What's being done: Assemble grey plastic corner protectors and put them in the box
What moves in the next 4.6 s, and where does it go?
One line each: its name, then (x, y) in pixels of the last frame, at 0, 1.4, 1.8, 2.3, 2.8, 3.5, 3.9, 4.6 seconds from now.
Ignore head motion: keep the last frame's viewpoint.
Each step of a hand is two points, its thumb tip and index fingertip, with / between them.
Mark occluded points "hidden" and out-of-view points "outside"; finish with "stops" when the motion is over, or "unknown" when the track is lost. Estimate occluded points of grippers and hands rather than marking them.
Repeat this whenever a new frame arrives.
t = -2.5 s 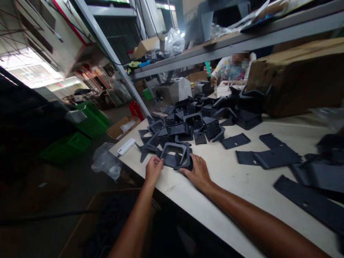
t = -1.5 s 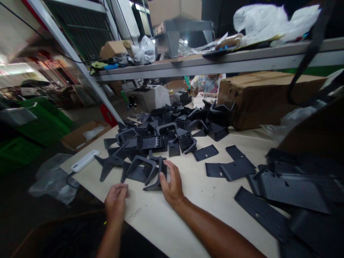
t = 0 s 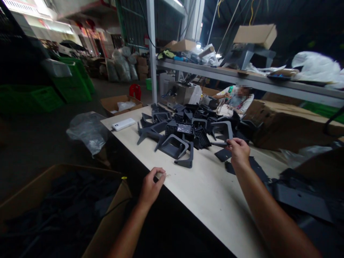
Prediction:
grey ribbed corner protector base: (222, 133) (158, 214) (149, 215) (157, 212) (150, 206) (150, 205) (147, 190) (154, 204)
grey keyhole cover plate: (223, 154) (223, 165) (218, 173) (197, 176) (162, 198) (160, 199) (157, 203) (164, 214)
left hand: (165, 173)/(165, 174) (152, 208)/(170, 210) (132, 194)/(167, 202) (135, 195)/(159, 184) (141, 188)/(163, 182) (144, 187)/(159, 182) (144, 190)/(164, 178) (152, 183)/(153, 187)
right hand: (227, 137)/(232, 139) (226, 173)/(228, 175) (218, 183)/(223, 173) (194, 196)/(195, 178) (159, 220)/(161, 193) (155, 222)/(157, 194) (161, 194)/(163, 187) (155, 218)/(157, 210)

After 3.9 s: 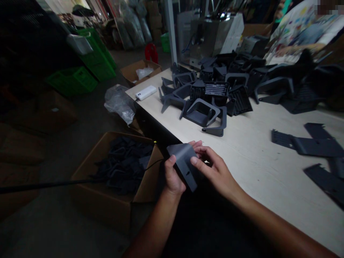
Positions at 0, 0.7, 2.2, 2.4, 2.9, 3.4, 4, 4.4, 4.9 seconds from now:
grey ribbed corner protector base: (175, 153) (184, 166) (182, 162) (178, 158) (180, 168) (193, 179) (208, 201) (189, 192) (187, 194)
grey keyhole cover plate: (185, 165) (191, 174) (187, 158) (182, 154) (183, 184) (200, 194) (222, 220) (204, 219) (201, 188)
left hand: (173, 153)/(193, 144) (180, 147)/(181, 152) (172, 153)/(175, 155) (169, 153)/(172, 154) (182, 152)/(192, 155) (190, 161)/(198, 167) (204, 188)/(214, 193) (188, 178)/(192, 181) (180, 166)/(189, 165)
right hand: (192, 158)/(192, 152) (187, 179)/(187, 171) (205, 139)/(205, 142) (201, 150)/(198, 155) (191, 196)/(189, 192) (205, 204)/(199, 198) outside/(215, 226) outside/(215, 238) (224, 203)/(213, 201)

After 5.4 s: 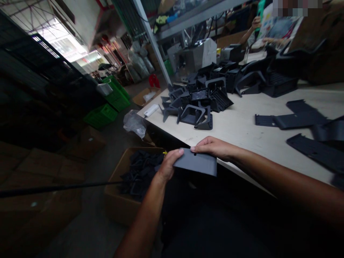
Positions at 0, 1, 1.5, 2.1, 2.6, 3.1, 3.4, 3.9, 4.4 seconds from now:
grey ribbed corner protector base: (191, 165) (178, 139) (175, 155) (136, 157) hidden hidden hidden hidden hidden
grey keyhole cover plate: (195, 162) (183, 146) (183, 159) (135, 153) hidden hidden hidden hidden hidden
grey ribbed corner protector base: (206, 122) (206, 122) (206, 122) (206, 122) (206, 122) (206, 122) (208, 121) (217, 111) (190, 147)
left hand: (183, 150)/(186, 154) (175, 130)/(180, 132) (171, 144)/(177, 148) (126, 168)/(134, 163) (165, 161)/(174, 158) (168, 165)/(173, 164) (173, 164)/(179, 164) (175, 143)/(181, 143) (184, 133)/(189, 133)
right hand: (190, 148)/(194, 156) (181, 142)/(179, 145) (178, 151)/(178, 155) (178, 159)/(180, 157) (179, 164)/(181, 164) (195, 131)/(194, 124) (205, 125)/(206, 122) (213, 118)/(219, 116) (194, 156)/(193, 147)

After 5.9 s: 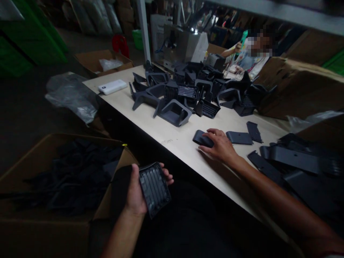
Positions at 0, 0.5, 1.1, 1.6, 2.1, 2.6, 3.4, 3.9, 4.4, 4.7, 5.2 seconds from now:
grey ribbed corner protector base: (155, 189) (153, 172) (150, 173) (143, 166) (146, 175) (150, 189) (162, 184) (155, 175) (150, 165) (144, 176) (143, 177)
grey keyhole cover plate: (203, 138) (171, 164) (158, 167) (157, 179) (158, 185) (164, 185) (168, 179) (161, 169) (154, 165) (149, 187) (149, 185)
left hand: (137, 163)/(162, 166) (129, 156)/(152, 152) (136, 154)/(153, 151) (148, 164)/(164, 151) (138, 154)/(142, 160) (158, 159)/(159, 164) (152, 162)/(148, 175) (145, 161)/(142, 171) (130, 163)/(142, 161) (148, 160)/(154, 156) (140, 160)/(142, 159)
right hand: (200, 147)/(201, 137) (173, 180)/(172, 154) (153, 186)/(155, 163) (159, 167)/(156, 166) (155, 186)/(156, 180) (159, 184)/(161, 182) (165, 160)/(174, 170) (167, 143)/(168, 148) (158, 164)/(154, 167) (153, 200)/(154, 197) (146, 189)/(147, 188)

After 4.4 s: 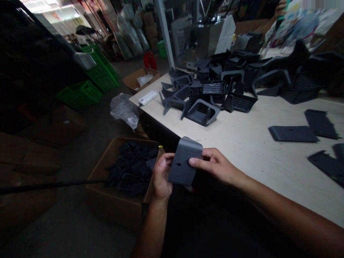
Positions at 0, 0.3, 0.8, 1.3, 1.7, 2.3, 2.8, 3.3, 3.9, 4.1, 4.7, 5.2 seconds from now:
grey ribbed corner protector base: (183, 161) (179, 171) (177, 171) (169, 166) (173, 173) (170, 161) (165, 146) (157, 145) (167, 147) (162, 143) (161, 150) (159, 151)
grey keyhole cover plate: (185, 162) (183, 180) (183, 178) (180, 181) (180, 172) (179, 161) (172, 151) (167, 152) (169, 143) (164, 140) (165, 160) (166, 159)
left hand: (167, 159)/(175, 157) (180, 157)/(185, 154) (174, 157)/(175, 156) (169, 155)/(169, 153) (166, 152)/(170, 149) (162, 144)/(165, 141) (159, 136)/(161, 132) (154, 135)/(156, 133) (158, 142)/(163, 145) (155, 142)/(159, 143) (162, 138)/(170, 139) (156, 141)/(165, 145)
right hand: (189, 161)/(186, 163) (187, 192)/(188, 190) (181, 182)/(181, 180) (188, 175)/(181, 172) (185, 164)/(183, 168) (180, 150)/(182, 157) (168, 155)/(167, 148) (171, 147)/(169, 150) (178, 128)/(180, 128) (177, 129)/(179, 135) (167, 157)/(166, 162) (166, 151)/(163, 156)

